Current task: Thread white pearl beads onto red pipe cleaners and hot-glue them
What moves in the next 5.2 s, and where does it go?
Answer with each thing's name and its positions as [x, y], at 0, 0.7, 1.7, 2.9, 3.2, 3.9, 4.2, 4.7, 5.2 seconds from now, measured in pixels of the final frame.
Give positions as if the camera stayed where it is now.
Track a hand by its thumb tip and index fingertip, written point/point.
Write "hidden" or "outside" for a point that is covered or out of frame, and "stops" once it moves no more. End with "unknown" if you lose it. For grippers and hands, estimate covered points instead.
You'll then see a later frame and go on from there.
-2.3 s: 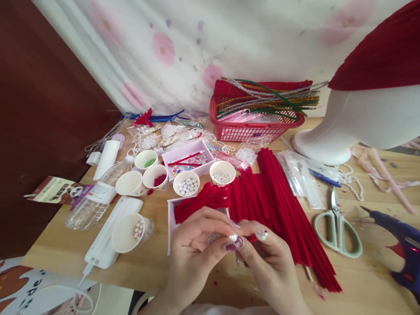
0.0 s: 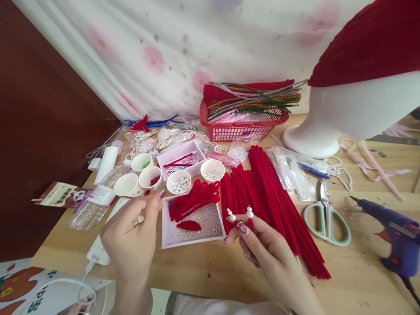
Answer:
red pipe cleaner with pearl-beaded tips: [243, 225] [239, 225] [216, 235] [216, 242] [217, 243] [219, 246] [220, 248] [224, 246] [219, 244]
right hand: [239, 223]/[230, 226] [245, 225]/[232, 226] [208, 218]/[212, 238] [209, 227]/[212, 243] [211, 227]/[212, 245] [212, 230]/[219, 249] [212, 230]/[217, 250] [216, 228]/[220, 248] [219, 231]/[215, 243]

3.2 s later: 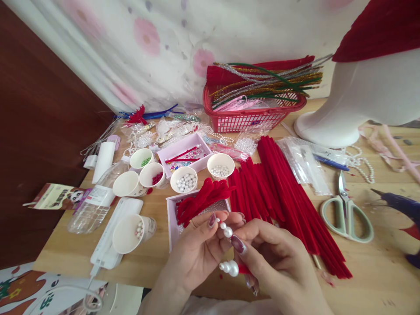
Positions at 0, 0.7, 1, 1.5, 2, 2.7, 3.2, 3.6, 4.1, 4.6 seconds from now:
red pipe cleaner with pearl-beaded tips: [238, 256] [241, 260] [243, 263] [248, 262] [240, 257] [245, 259] [241, 252] [247, 250] [247, 248] [251, 250]
left hand: [221, 218]/[222, 216] [224, 218]/[226, 218] [227, 220]/[228, 221] [226, 222]/[228, 223] [219, 213]/[227, 208] [228, 214]/[232, 220] [223, 206]/[227, 199] [233, 209]/[231, 213] [236, 207]/[232, 213] [243, 211]/[237, 212]
right hand: [229, 237]/[230, 255] [231, 240]/[239, 260] [231, 240]/[237, 261] [238, 241]/[240, 258] [238, 239]/[233, 253] [242, 240]/[238, 254] [240, 237]/[234, 249] [245, 234]/[241, 247] [245, 231]/[241, 244] [248, 233]/[244, 249]

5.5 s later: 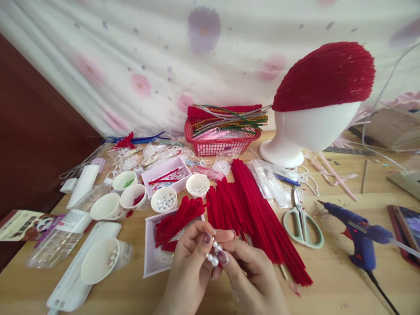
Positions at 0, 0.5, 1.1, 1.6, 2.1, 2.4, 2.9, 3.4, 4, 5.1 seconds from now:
red pipe cleaner with pearl-beaded tips: [219, 259] [218, 256] [219, 258] [221, 252] [224, 251] [226, 252] [227, 250] [228, 250] [230, 252] [233, 251]
left hand: [214, 233]/[212, 237] [211, 228]/[212, 238] [210, 236]/[212, 241] [213, 231]/[215, 230] [217, 226]/[221, 236] [217, 230]/[218, 236] [220, 229]/[223, 235] [223, 227]/[224, 236] [222, 227]/[225, 238] [227, 226]/[233, 238]
right hand: [217, 252]/[205, 266] [219, 252]/[212, 269] [220, 255]/[211, 260] [220, 248]/[218, 266] [224, 247]/[219, 264] [225, 247]/[219, 260] [230, 253]/[223, 250] [229, 250]/[223, 249] [231, 253]/[224, 254] [234, 248]/[230, 263]

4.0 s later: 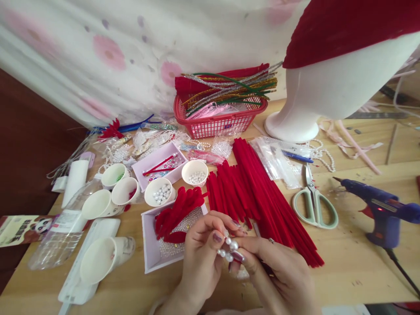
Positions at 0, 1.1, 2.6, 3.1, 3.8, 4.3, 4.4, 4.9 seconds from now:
red pipe cleaner with pearl-beaded tips: [234, 254] [238, 252] [249, 233] [249, 238] [247, 241] [221, 236] [220, 234] [214, 246]
blue hot glue gun: [378, 203] [378, 203] [378, 203] [378, 203] [378, 203] [378, 203] [387, 206] [389, 234]
left hand: [223, 228]/[227, 238] [229, 225]/[237, 237] [215, 216]/[214, 222] [256, 243]/[263, 236] [245, 234]/[259, 250] [233, 230]/[229, 261] [230, 229]/[227, 264] [223, 243]/[209, 273]
right hand: [236, 250]/[227, 254] [239, 246]/[235, 264] [246, 228]/[242, 228] [255, 230]/[253, 215] [256, 226]/[252, 227] [382, 223]/outside [380, 216]/[397, 219] [411, 238]/[375, 264]

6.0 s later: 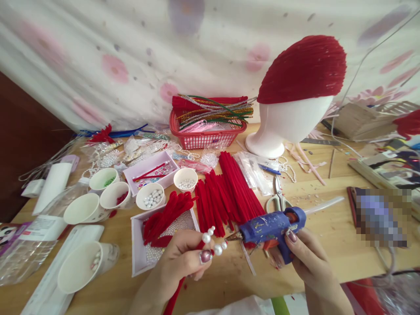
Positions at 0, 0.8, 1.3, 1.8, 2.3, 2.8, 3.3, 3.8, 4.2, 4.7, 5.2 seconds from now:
red pipe cleaner with pearl-beaded tips: [201, 252] [201, 253] [200, 251] [200, 251] [199, 249] [199, 252] [196, 250] [196, 252] [198, 252] [202, 253] [208, 245]
blue hot glue gun: [274, 228] [273, 229] [272, 231] [273, 231] [276, 228] [277, 229] [280, 227] [275, 228] [275, 230] [332, 209] [323, 209]
left hand: [210, 253]/[200, 270] [212, 256]/[204, 267] [209, 252]/[192, 263] [210, 253]/[197, 266] [218, 243]/[209, 265] [215, 244]/[211, 270] [215, 246]/[209, 269] [215, 248]/[209, 271] [218, 248]/[211, 270] [220, 245]/[220, 270] [221, 227]/[225, 230]
right hand: [285, 230]/[282, 254] [285, 232]/[280, 256] [284, 232]/[284, 257] [285, 235]/[283, 256] [285, 232]/[284, 255] [286, 232]/[283, 255] [290, 230]/[289, 253] [285, 230]/[273, 244] [287, 231]/[273, 247] [320, 209]/[315, 211] unknown

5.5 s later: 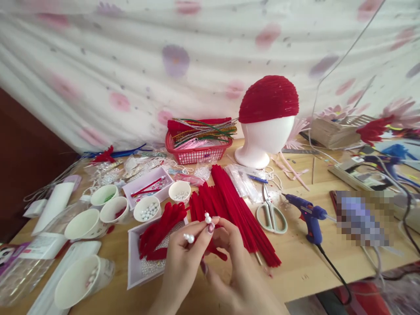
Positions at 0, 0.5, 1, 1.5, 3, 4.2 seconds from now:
red pipe cleaner with pearl-beaded tips: [201, 240] [226, 226] [208, 230] [209, 225] [209, 235] [204, 237]
left hand: [213, 225]/[220, 226] [188, 225]/[188, 207] [170, 210]/[177, 220] [171, 210]/[173, 222] [178, 215]/[177, 216] [183, 227]/[179, 228]
right hand: [206, 265]/[209, 222] [219, 222]/[216, 225] [201, 231]/[201, 238] [204, 222]/[202, 233] [200, 231]/[200, 251] [198, 238]/[198, 257]

